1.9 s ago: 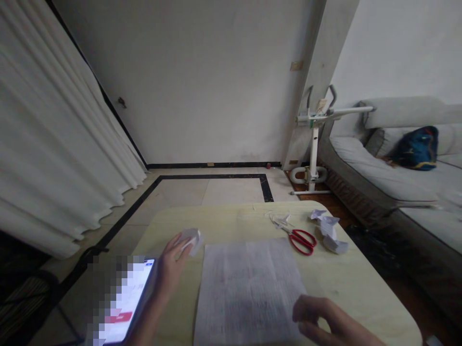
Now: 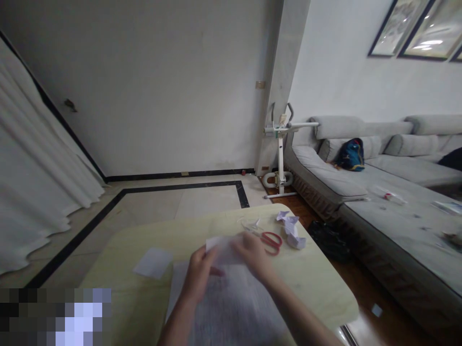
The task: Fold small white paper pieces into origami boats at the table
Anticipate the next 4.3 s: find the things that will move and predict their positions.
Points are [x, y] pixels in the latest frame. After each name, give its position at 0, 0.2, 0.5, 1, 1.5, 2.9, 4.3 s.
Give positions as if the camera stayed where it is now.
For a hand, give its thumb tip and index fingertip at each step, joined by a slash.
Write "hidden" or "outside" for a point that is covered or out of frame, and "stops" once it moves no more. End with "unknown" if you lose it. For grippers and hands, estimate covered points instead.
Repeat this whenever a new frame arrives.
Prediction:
small white paper square: [224, 252] [222, 234] [217, 228] [223, 225] [226, 232] stops
left hand: [221, 249]/[222, 244] [215, 233]/[216, 228] [210, 227]/[213, 224] [214, 225]/[218, 221] [218, 227]/[221, 224] [224, 227]/[226, 226] [224, 229]/[227, 229]
right hand: [234, 242]/[234, 246] [228, 226]/[227, 230] [226, 216]/[223, 221] [235, 213]/[228, 217] [234, 216]/[225, 213] [223, 225]/[221, 226] [223, 224]/[222, 226]

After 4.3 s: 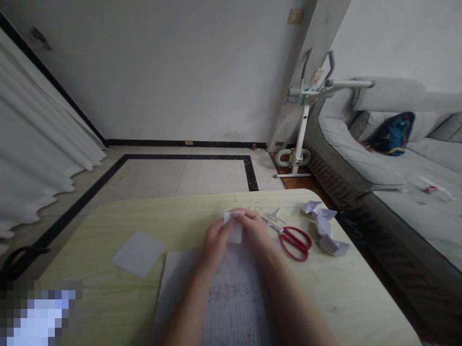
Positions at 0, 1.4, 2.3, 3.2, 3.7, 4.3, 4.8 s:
small white paper square: [233, 228] [230, 227] [228, 225] [228, 223] [228, 222] [231, 215] [228, 214]
left hand: [235, 221]/[238, 219] [226, 218]/[223, 208] [223, 217]/[226, 219] stops
right hand: [234, 215]/[232, 216] [236, 211]/[234, 219] [235, 212]/[232, 217] [236, 212]/[236, 218] [235, 213]/[236, 222] [239, 211]/[240, 223] [238, 212]/[239, 226]

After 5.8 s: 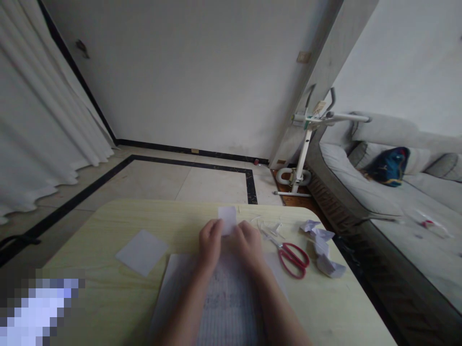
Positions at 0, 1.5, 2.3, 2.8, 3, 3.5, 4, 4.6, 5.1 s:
small white paper square: [227, 220] [236, 229] [238, 233] [240, 231] [239, 231] [234, 225] [232, 223] [228, 222] [228, 222]
left hand: [223, 220]/[225, 227] [230, 227]/[228, 236] [232, 228]/[228, 238] [235, 229]/[231, 240] [235, 228]/[233, 238] [229, 224]/[229, 232] [227, 223]/[228, 229] [223, 220]/[225, 224] [223, 220]/[224, 224]
right hand: [236, 226]/[237, 238] [243, 224]/[247, 235] [247, 225]/[250, 236] [249, 220]/[250, 226] [249, 219]/[251, 226] [244, 220]/[246, 227] [242, 219]/[242, 228] [237, 223]/[236, 230] [235, 223]/[235, 233]

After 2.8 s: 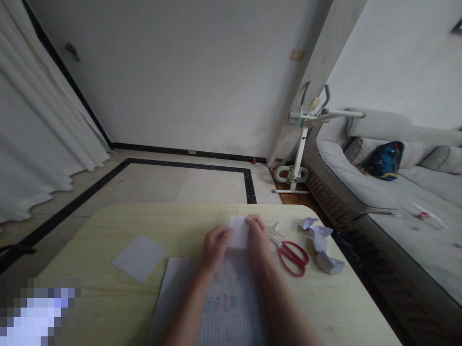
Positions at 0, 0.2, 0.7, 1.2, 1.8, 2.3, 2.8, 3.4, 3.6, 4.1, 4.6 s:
small white paper square: [238, 232] [238, 232] [232, 226] [230, 224] [227, 223] [226, 223] [223, 223] [222, 225] [223, 225] [232, 234] [238, 230]
left hand: [233, 230]/[230, 241] [233, 229]/[232, 239] [227, 225]/[227, 233] [225, 224]/[226, 230] [221, 222]/[223, 225] [221, 221]/[223, 225] [218, 220]/[220, 222] [217, 220]/[219, 223] [219, 220]/[220, 226] [232, 225]/[237, 228] [233, 227]/[238, 225]
right hand: [247, 220]/[249, 226] [248, 219]/[249, 226] [243, 220]/[245, 228] [240, 220]/[241, 228] [235, 223]/[235, 231] [233, 224]/[234, 233] [230, 226]/[229, 236] [229, 231]/[231, 238] [233, 226]/[236, 237] [235, 229]/[232, 217] [240, 221]/[243, 223]

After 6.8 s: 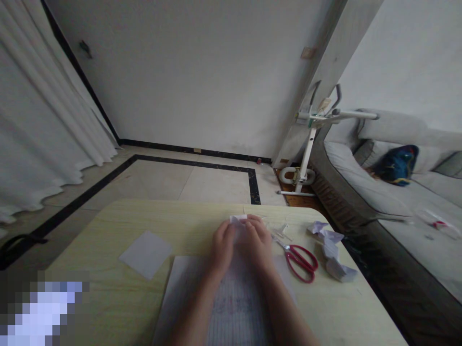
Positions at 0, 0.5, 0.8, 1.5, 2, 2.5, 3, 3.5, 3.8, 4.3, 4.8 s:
small white paper square: [238, 224] [238, 224] [239, 227] [247, 235] stops
left hand: [235, 225]/[239, 223] [239, 225]/[242, 221] [238, 225]/[241, 222] [244, 228]/[243, 218] [245, 228]/[242, 221] [245, 229]/[242, 222] [246, 231]/[248, 224] stops

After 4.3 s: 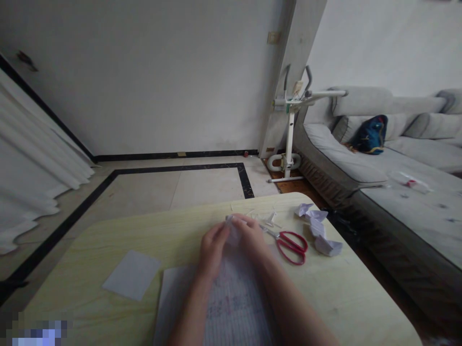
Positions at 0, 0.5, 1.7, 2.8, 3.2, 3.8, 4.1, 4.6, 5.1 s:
left hand: [230, 226]/[233, 223] [232, 227]/[234, 223] [231, 227]/[234, 225] [232, 227]/[235, 226] [232, 228]/[235, 226] [231, 227]/[236, 228] stops

